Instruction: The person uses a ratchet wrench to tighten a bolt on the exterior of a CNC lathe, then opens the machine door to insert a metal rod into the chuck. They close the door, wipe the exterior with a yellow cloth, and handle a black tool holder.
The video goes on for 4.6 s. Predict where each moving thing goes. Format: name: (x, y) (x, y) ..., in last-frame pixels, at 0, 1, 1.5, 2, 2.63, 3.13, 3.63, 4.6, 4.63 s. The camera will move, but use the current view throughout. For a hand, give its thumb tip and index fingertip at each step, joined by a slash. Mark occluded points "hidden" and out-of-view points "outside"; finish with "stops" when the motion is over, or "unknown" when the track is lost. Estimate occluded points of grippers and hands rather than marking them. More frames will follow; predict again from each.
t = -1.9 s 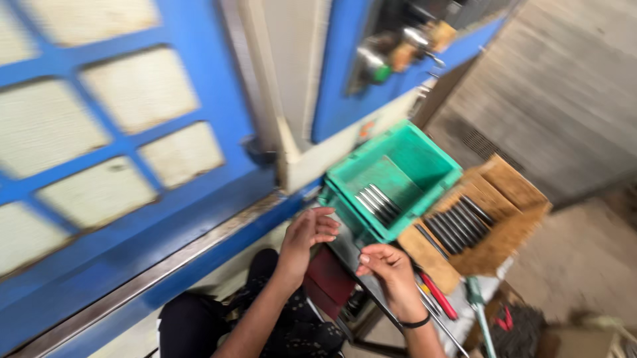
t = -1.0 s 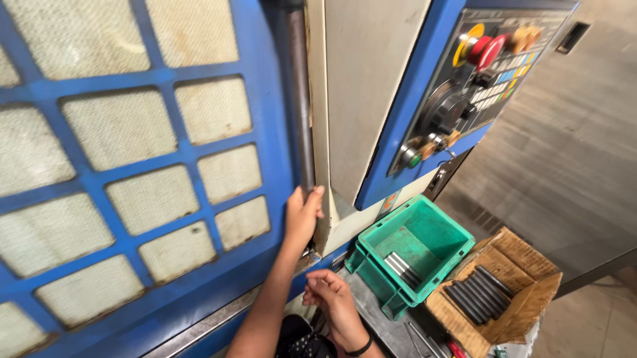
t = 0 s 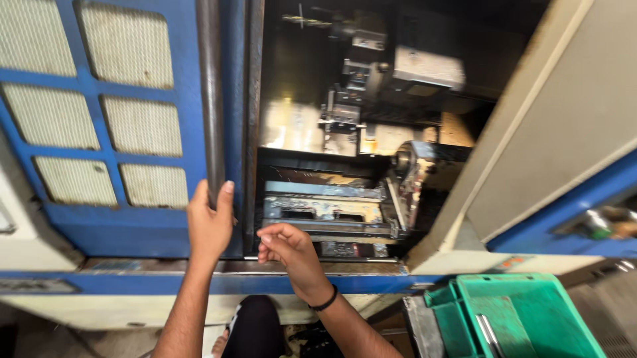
blue sliding lathe door with window grid: (129, 119) (91, 134) (89, 138) (63, 139) (61, 137) hidden hidden hidden hidden
short half-machined shiny steel rod: hidden (226, 161) (232, 159) (279, 190) (300, 196) (405, 237) (432, 296) (452, 316) (452, 316)
left hand: (229, 184)/(227, 193) (125, 200)/(121, 211) (119, 201)/(114, 212) (102, 189)/(102, 205) (93, 186)/(88, 198) unknown
right hand: (267, 236)/(259, 236) (238, 159)/(235, 165) (250, 157)/(248, 157) (300, 183)/(295, 173) (319, 184)/(313, 173) (404, 241)/(410, 227) (431, 312)/(435, 294) (476, 331)/(482, 325) (495, 342)/(500, 336)

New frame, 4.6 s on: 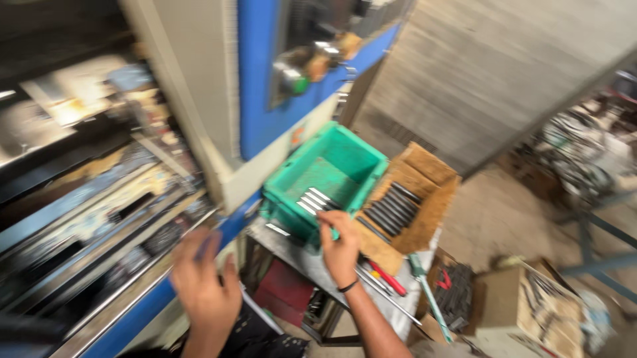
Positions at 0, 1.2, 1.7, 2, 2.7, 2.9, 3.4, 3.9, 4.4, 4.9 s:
short half-machined shiny steel rod: (281, 232) (281, 232) (281, 232) (281, 232) (275, 238) (264, 230) (215, 215) (191, 224) (190, 227) (177, 235)
left hand: (226, 258)/(210, 237) (306, 246)/(306, 232) (257, 239)/(254, 228) (198, 234)/(193, 220) outside outside outside (71, 272)/(82, 261) (117, 260)/(130, 254) (154, 255)/(150, 246)
right hand: (324, 222)/(323, 216) (377, 238)/(381, 232) (376, 232)/(379, 226) (339, 244)/(339, 241) (284, 241)/(287, 231) (270, 240)/(269, 221) (232, 206)/(217, 197) (210, 213)/(193, 209) (205, 220)/(199, 202) (195, 231)/(189, 208)

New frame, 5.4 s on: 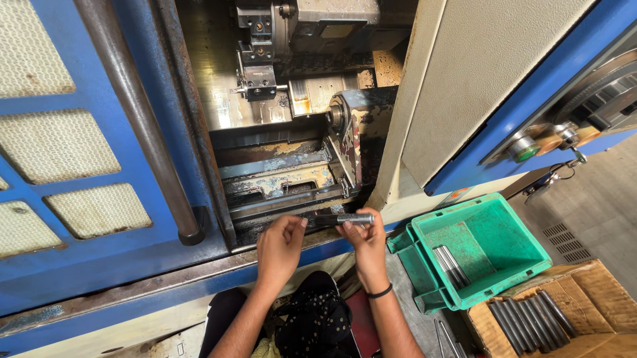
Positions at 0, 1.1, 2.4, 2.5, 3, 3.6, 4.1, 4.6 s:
short half-machined shiny steel rod: (344, 219) (371, 224) (366, 214) (339, 203) (276, 199) (271, 196) (263, 187) (259, 168)
long thin steel rod: hidden outside (401, 307) (367, 278) (309, 249) (305, 250) (293, 243) (291, 226)
left hand: (307, 225)/(306, 226) (366, 232)/(357, 218) (356, 220)/(365, 219) (342, 209)/(337, 204) (281, 196)/(285, 197) (277, 194)/(281, 194) (273, 186)/(277, 193) (271, 168)/(273, 174)
right hand: (345, 223)/(355, 212) (460, 350)/(465, 345) (403, 340)/(400, 338) (382, 318)/(378, 314) (337, 288)/(334, 277) (333, 287)/(329, 275) (324, 272)/(312, 270) (319, 253)/(308, 251)

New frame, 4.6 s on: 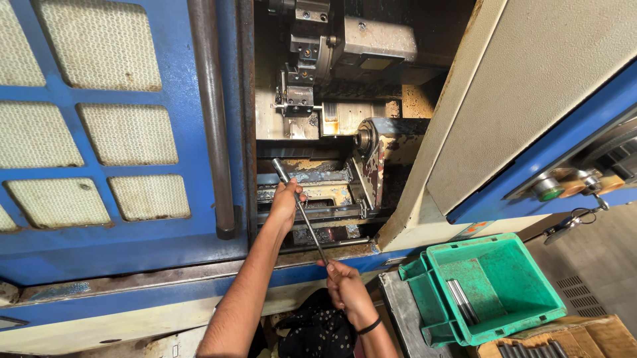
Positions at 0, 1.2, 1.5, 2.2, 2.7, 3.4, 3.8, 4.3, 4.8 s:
short half-machined shiny steel rod: (285, 177) (278, 170) (277, 172) (291, 178) (294, 185) (291, 185) (318, 182) (310, 181) (304, 182)
long thin steel rod: (313, 234) (307, 222) (307, 225) (327, 225) (334, 231) (331, 240) (375, 228) (364, 242) (369, 226)
left hand: (294, 179)/(295, 184) (290, 174)/(291, 179) (287, 175)/(288, 181) (297, 175)/(303, 179) (298, 179)/(306, 183) (300, 185)/(304, 189) (322, 188)/(320, 181) (319, 191)/(316, 186) (313, 191)/(309, 184)
right hand: (332, 265)/(321, 262) (329, 252)/(319, 251) (326, 243)/(316, 245) (343, 247)/(343, 250) (352, 257)/(353, 257) (349, 265)/(354, 257) (382, 264)/(382, 246) (377, 271)/(378, 255) (374, 257)/(376, 244)

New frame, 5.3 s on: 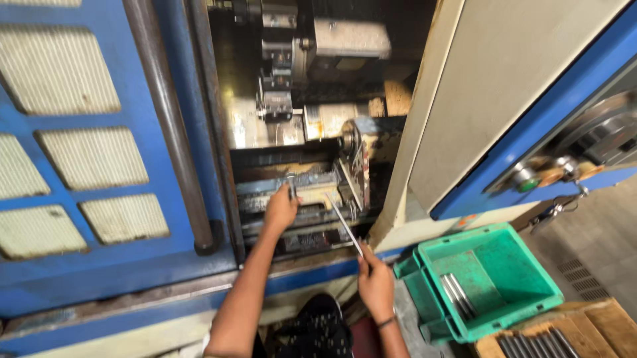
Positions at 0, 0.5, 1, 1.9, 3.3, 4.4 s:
short half-machined shiny steel rod: (292, 189) (303, 188) (382, 259) (419, 315) (414, 307) (414, 307)
long thin steel rod: (349, 234) (356, 243) outside outside stops
left hand: (301, 198)/(294, 190) (304, 199)/(299, 189) (392, 264)/(388, 258) (425, 312)/(422, 307) (410, 262)/(413, 249) (342, 226)/(355, 227)
right hand: (362, 258)/(362, 244) (368, 272)/(368, 260) outside outside outside/(568, 346) (538, 338)/(549, 332)

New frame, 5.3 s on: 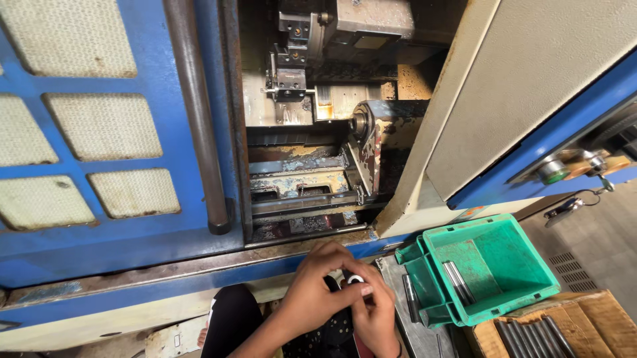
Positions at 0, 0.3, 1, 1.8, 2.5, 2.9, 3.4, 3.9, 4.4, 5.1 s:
blue sliding lathe door with window grid: (110, 134) (110, 134) (110, 134) (110, 134) (110, 134) (47, 149) outside outside outside outside
short dark unmachined steel rod: (353, 280) (355, 282) (355, 256) (358, 258) (331, 216) (316, 222) (248, 201) (222, 153) (136, 164) (166, 187)
left hand: (365, 288)/(360, 271) (355, 277)/(357, 271) (353, 271)/(361, 259) (332, 227)/(338, 217) (265, 187)/(258, 166) (243, 198)/(236, 176) (117, 221)/(68, 224) (43, 201)/outside (39, 204)/outside (46, 204)/outside
right hand: (353, 286)/(353, 265) (346, 283)/(352, 266) (367, 261)/(358, 251) (362, 262)/(353, 253) (339, 210)/(330, 204) (324, 215)/(315, 207) (253, 192)/(243, 191) (214, 145)/(210, 147) (126, 164)/(126, 145) (157, 188)/(157, 171)

